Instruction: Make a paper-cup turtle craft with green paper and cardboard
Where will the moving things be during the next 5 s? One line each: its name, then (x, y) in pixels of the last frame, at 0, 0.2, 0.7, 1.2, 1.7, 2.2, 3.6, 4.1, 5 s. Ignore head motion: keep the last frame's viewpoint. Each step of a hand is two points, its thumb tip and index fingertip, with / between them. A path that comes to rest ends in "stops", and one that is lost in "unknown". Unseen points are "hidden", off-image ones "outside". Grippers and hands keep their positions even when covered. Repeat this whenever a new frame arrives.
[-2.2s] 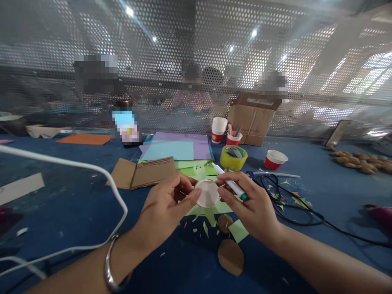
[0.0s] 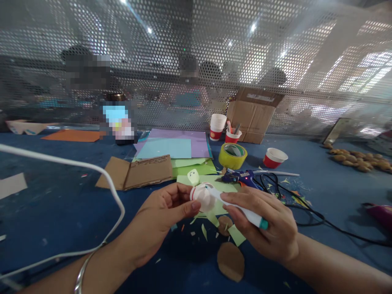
left hand: (203, 202)/(201, 196) (204, 202)/(201, 195) (202, 198)/(199, 191) (204, 201)/(196, 195) (205, 205)/(196, 201) (206, 204)/(196, 201) (204, 200)/(193, 196) (204, 201)/(193, 199) (206, 204)/(196, 200)

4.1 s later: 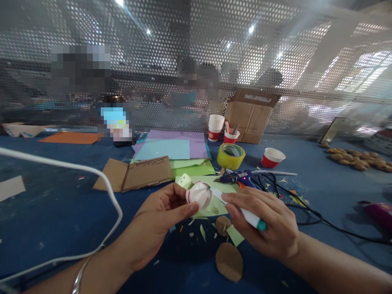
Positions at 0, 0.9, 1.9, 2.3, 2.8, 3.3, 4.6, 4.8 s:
paper-cup turtle with green paper limbs: (199, 195) (201, 197) (203, 199) (206, 203) (206, 206) (203, 203) (191, 205) (192, 204)
white marker with green end: (238, 208) (235, 214) (236, 216) (235, 220) (234, 219) (234, 219) (230, 197) (233, 210)
left hand: (201, 201)/(190, 200) (203, 204)/(194, 201) (204, 201)/(197, 199) (206, 200)/(207, 195) (206, 203)/(208, 198) (202, 200)/(204, 194) (197, 192)/(195, 183) (199, 195)/(194, 180)
right hand: (229, 206)/(224, 200) (229, 212)/(220, 207) (229, 214)/(221, 209) (227, 217)/(220, 210) (226, 218)/(219, 210) (226, 219)/(220, 212) (226, 206)/(216, 194) (226, 218)/(217, 204)

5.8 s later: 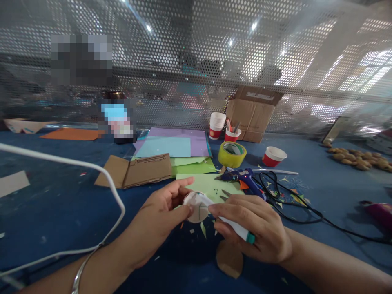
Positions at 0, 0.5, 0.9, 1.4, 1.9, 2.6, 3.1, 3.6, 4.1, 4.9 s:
paper-cup turtle with green paper limbs: (197, 207) (197, 210) (197, 211) (195, 208) (195, 206) (202, 211) (197, 198) (197, 197) (199, 196) (205, 198)
white marker with green end: (225, 216) (224, 219) (224, 221) (225, 227) (233, 213) (221, 200) (232, 214) (232, 212) (239, 236) (239, 238)
left hand: (201, 203)/(195, 180) (202, 202)/(195, 180) (202, 203)/(196, 180) (198, 202)/(194, 178) (197, 200)/(193, 176) (205, 214)/(196, 176) (200, 197)/(198, 191) (196, 189)/(197, 189) (201, 204)/(193, 199) (200, 199)/(200, 195)
right hand: (220, 225)/(213, 213) (218, 227)/(212, 215) (217, 229)/(212, 218) (217, 232)/(211, 224) (225, 216)/(219, 208) (216, 203)/(207, 196) (229, 218)/(215, 204) (230, 217)/(215, 203) (235, 239)/(222, 233) (237, 243)/(223, 235)

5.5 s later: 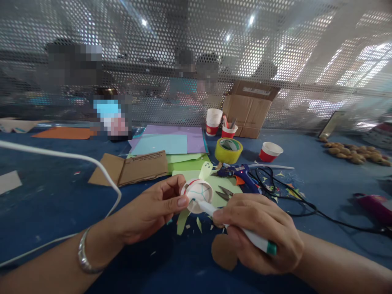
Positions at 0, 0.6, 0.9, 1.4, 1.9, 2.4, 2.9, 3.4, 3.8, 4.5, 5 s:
paper-cup turtle with green paper limbs: (197, 195) (197, 193) (197, 192) (197, 193) (198, 197) (199, 200) stops
white marker with green end: (235, 226) (238, 233) (237, 236) (235, 236) (235, 235) (241, 226) (243, 225) (240, 234) (240, 232) (244, 228) (240, 235)
left hand: (193, 197)/(187, 195) (191, 194)/(188, 192) (190, 191)/(188, 190) (191, 190)/(188, 187) (193, 195)/(190, 196) (194, 196)/(188, 198) stops
right hand: (235, 223)/(219, 221) (238, 230)/(221, 228) (236, 233)/(219, 230) (236, 233)/(219, 232) (234, 230)/(218, 230) (240, 219)/(223, 222) (242, 218)/(225, 218) (237, 223)/(221, 224) (239, 223)/(222, 223) (241, 217)/(225, 219) (238, 227)/(223, 227)

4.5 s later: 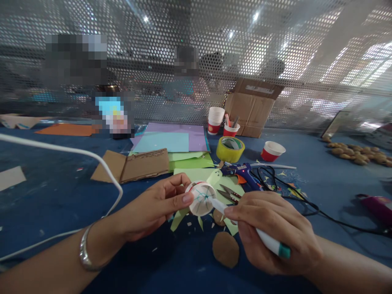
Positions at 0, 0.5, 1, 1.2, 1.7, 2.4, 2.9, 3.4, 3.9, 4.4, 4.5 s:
white marker with green end: (248, 226) (244, 233) (243, 236) (244, 232) (248, 230) (248, 222) (244, 218) (247, 221) (248, 224) (247, 229) (246, 227)
left hand: (198, 194)/(189, 198) (197, 193)/(190, 198) (203, 196)/(192, 200) (204, 199)/(194, 201) (200, 197)/(190, 201) (194, 198)/(199, 179) (197, 201)/(202, 185) (198, 208)/(203, 190) (198, 211)/(203, 192) (198, 205)/(206, 187) (198, 203)/(204, 184)
right hand: (244, 215)/(228, 216) (242, 225)/(226, 225) (239, 226)/(223, 225) (242, 223)/(224, 223) (246, 219)/(228, 220) (244, 215)/(229, 213) (241, 211)/(228, 212) (245, 212)/(230, 211) (243, 216)/(229, 215) (245, 217)/(230, 219) (245, 217)/(230, 219)

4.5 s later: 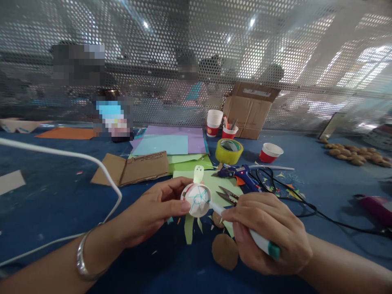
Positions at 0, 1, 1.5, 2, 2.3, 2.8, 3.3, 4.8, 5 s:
paper-cup turtle with green paper limbs: (196, 200) (200, 204) (197, 202) (199, 204) (198, 204) (201, 206) stops
white marker with green end: (243, 227) (244, 232) (245, 228) (248, 229) (248, 230) (246, 235) (247, 233) stops
left hand: (197, 204)/(203, 186) (199, 212)/(202, 191) (198, 211)/(201, 190) (197, 212)/(199, 190) (197, 212)/(201, 191) (201, 210)/(208, 193) (201, 210)/(208, 193) (203, 211)/(211, 194) (201, 209)/(212, 195)

